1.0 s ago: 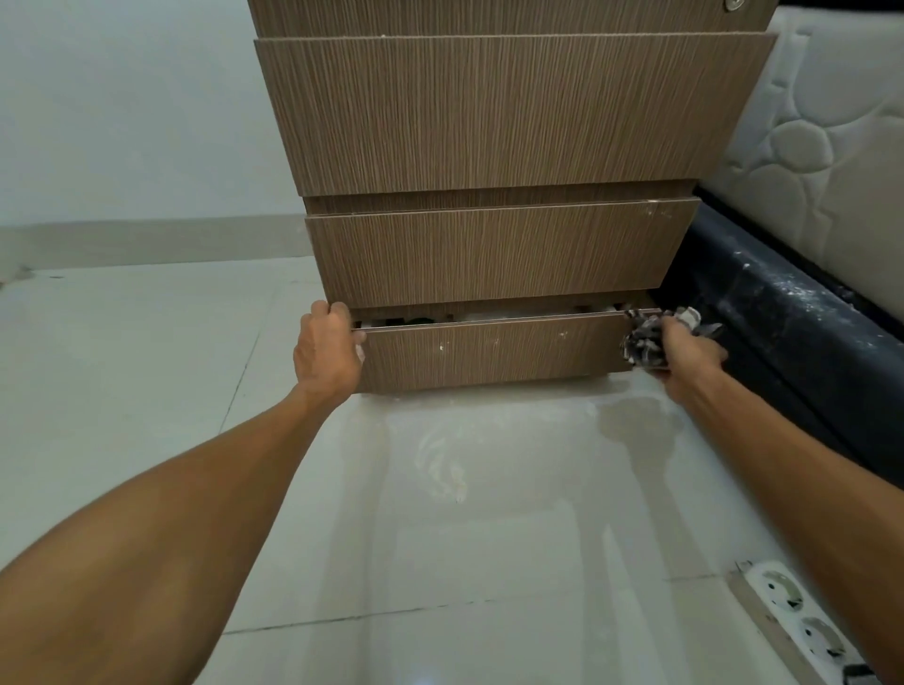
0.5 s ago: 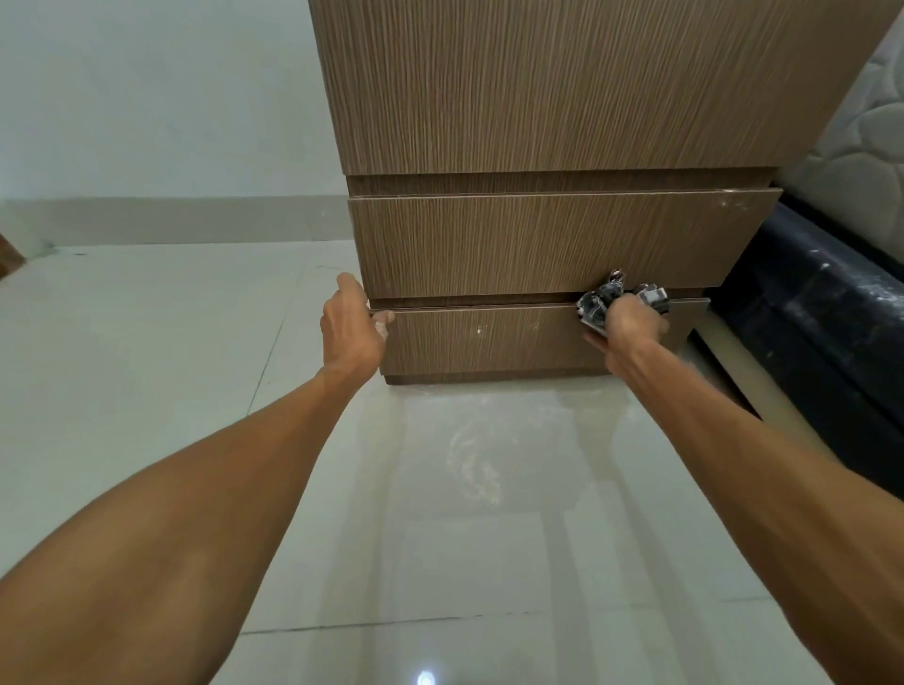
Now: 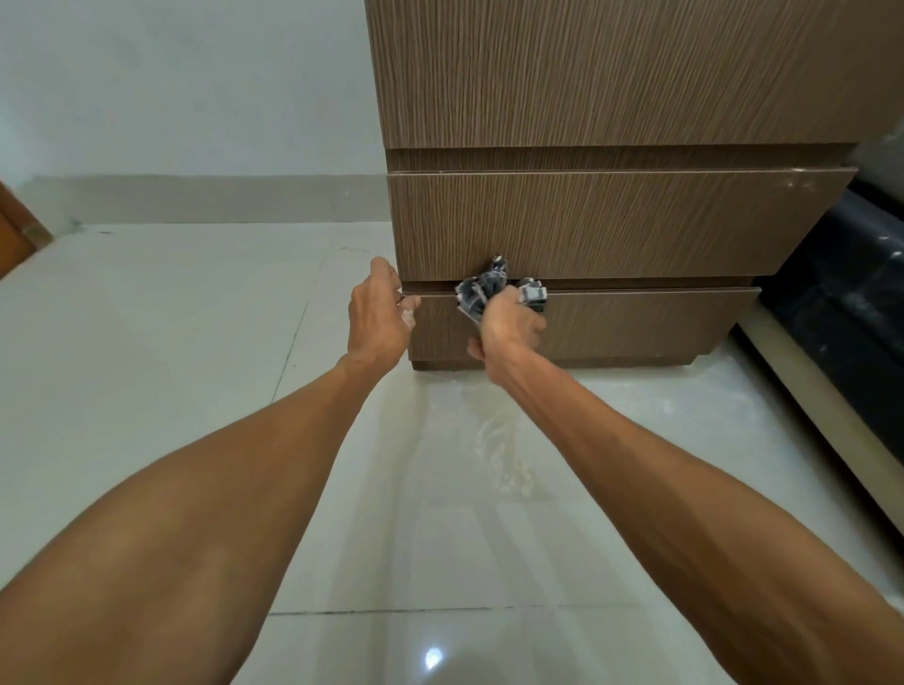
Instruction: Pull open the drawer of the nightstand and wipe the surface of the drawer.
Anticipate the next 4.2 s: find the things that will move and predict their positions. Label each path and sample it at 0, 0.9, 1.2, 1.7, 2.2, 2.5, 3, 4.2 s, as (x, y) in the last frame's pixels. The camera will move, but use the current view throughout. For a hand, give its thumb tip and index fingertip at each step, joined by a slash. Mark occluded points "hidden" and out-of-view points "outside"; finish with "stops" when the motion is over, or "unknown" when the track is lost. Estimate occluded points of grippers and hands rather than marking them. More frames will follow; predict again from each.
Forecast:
grey plaid cloth: (493, 291) (464, 350) (560, 352) (706, 348) (652, 359) (563, 374) (445, 381) (492, 416)
left hand: (403, 300)/(396, 288) (411, 318)/(400, 313) (409, 323)/(399, 320) (410, 328)/(401, 323) (410, 329)/(401, 326) (407, 329)/(400, 328) (383, 353)/(392, 351) (425, 364)/(422, 385)
right hand: (511, 296)/(513, 318) (467, 343)/(455, 343) (565, 340)/(554, 341) (722, 342)/(711, 343) (661, 341)/(658, 347) (563, 360)/(564, 363) (444, 361)/(435, 366) (492, 391)/(477, 421)

